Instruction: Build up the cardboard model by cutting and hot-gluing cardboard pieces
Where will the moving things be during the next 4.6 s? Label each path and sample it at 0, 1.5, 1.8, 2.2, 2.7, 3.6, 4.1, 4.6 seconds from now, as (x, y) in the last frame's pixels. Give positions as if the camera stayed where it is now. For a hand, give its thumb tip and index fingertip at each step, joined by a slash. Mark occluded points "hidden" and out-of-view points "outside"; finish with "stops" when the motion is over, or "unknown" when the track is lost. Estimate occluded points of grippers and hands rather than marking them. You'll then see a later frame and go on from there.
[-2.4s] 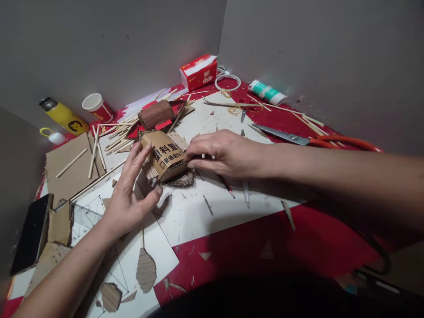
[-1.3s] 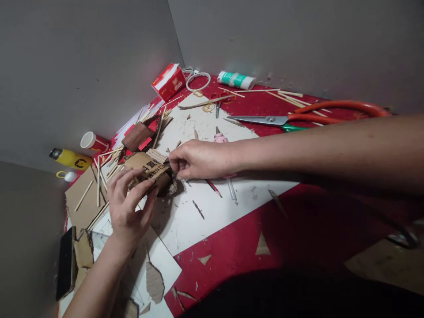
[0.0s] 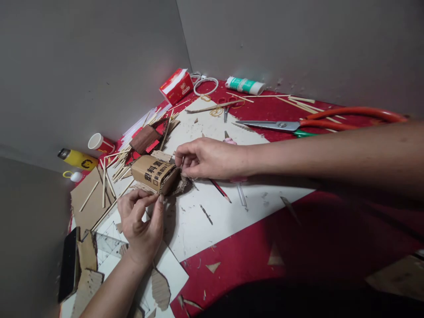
cardboard boat model with printed curved roof: (156, 174) (156, 171) (158, 173) (160, 175) (161, 179) (144, 182) (132, 209) (136, 213)
left hand: (159, 198)/(158, 197) (168, 182)/(150, 157) (171, 184)/(153, 160) (173, 185)/(157, 163) (161, 197)/(154, 168) (140, 190)/(131, 164) (133, 231)/(118, 187) unknown
right hand: (187, 172)/(180, 171) (174, 177)/(161, 162) (176, 179)/(163, 168) (177, 178)/(164, 171) (179, 184)/(168, 175) (170, 173)/(162, 162) (150, 213)/(135, 181) (150, 217)/(140, 195)

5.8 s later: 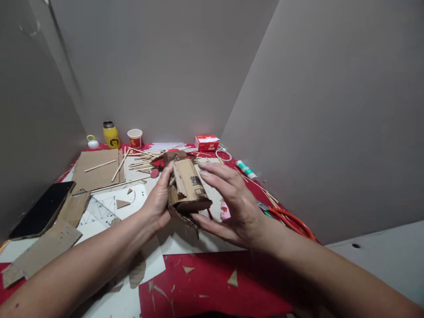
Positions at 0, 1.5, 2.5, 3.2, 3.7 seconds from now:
cardboard boat model with printed curved roof: (188, 190) (192, 205) (187, 180) (183, 179) (202, 171)
left hand: (174, 161)/(191, 164) (180, 170)/(196, 177) (175, 171)/(183, 164) (167, 160)/(177, 155) unknown
right hand: (199, 214)/(203, 178) (202, 233)/(192, 178) (222, 205)/(215, 192) (212, 193)/(203, 201) (202, 197)/(192, 190)

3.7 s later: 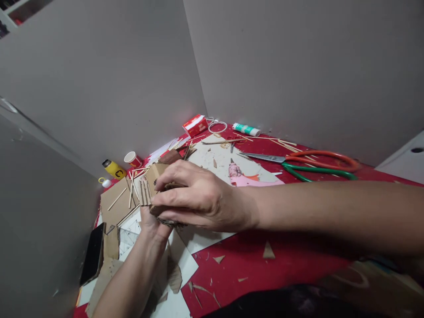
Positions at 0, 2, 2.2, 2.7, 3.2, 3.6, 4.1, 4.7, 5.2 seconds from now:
cardboard boat model with printed curved roof: (158, 187) (190, 205) (191, 210) (197, 206) (194, 212) stops
right hand: (163, 212)/(156, 208) (190, 187)/(178, 173) (188, 188)/(181, 181) (191, 186)/(187, 183) (201, 217)/(175, 205) (202, 220)/(177, 204) (201, 220)/(178, 204) stops

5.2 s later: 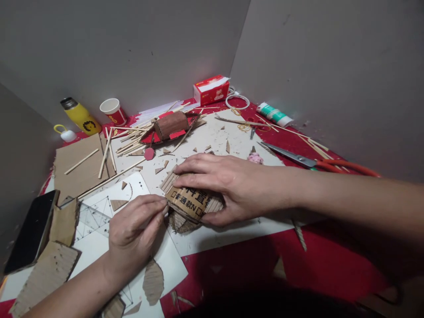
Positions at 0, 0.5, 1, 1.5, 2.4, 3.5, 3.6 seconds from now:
cardboard boat model with printed curved roof: (190, 200) (191, 200) (189, 200) (189, 200) (191, 200) (192, 187) (192, 187)
left hand: (161, 212)/(168, 208) (164, 214)/(173, 211) (164, 208)/(173, 208) (165, 216)/(173, 211) (168, 220)/(178, 213) (149, 182)/(148, 174) (149, 181)/(152, 175)
right hand: (203, 216)/(173, 187) (204, 215)/(174, 186) (204, 215)/(173, 186) (204, 217)/(175, 190) (205, 218)/(175, 187) (321, 191)/(303, 177) (314, 205)/(293, 188)

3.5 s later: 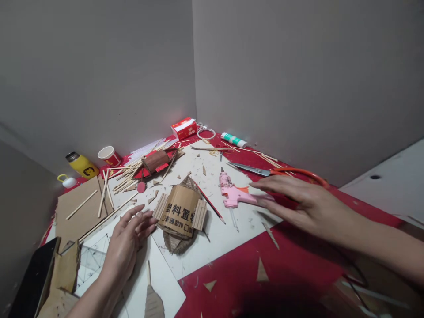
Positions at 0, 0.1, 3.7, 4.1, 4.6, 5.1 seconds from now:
cardboard boat model with printed curved roof: (181, 212) (181, 212) (162, 197) (163, 198) (166, 200) (123, 182)
large scissors with orange and green handles: (270, 174) (270, 174) (266, 191) (268, 189) (282, 182) (295, 174)
left hand: (144, 212)/(143, 206) (144, 212)/(147, 206) (129, 200)/(147, 193) (131, 201)/(152, 193) (132, 200)/(152, 196) (86, 194)/(115, 176)
right hand: (263, 198)/(251, 190) (262, 210)/(249, 199) (289, 232)/(274, 200) (291, 224)/(279, 192) unknown

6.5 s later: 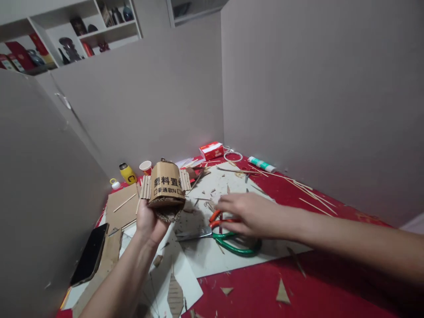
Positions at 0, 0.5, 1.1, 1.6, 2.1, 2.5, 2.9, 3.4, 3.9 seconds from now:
cardboard boat model with printed curved roof: (166, 187) (199, 202) (189, 212) stops
left hand: (156, 188)/(163, 176) (189, 195)/(197, 192) (166, 192)/(178, 194) (153, 220)/(153, 217) (166, 225)/(172, 217) (168, 227)/(174, 218) (169, 227)/(174, 219) stops
right hand: (224, 220)/(217, 212) (202, 190)/(191, 177) (198, 203)/(207, 204) (194, 211)/(179, 194) (186, 212)/(177, 203) (186, 211)/(179, 203) (186, 210)/(180, 200) stops

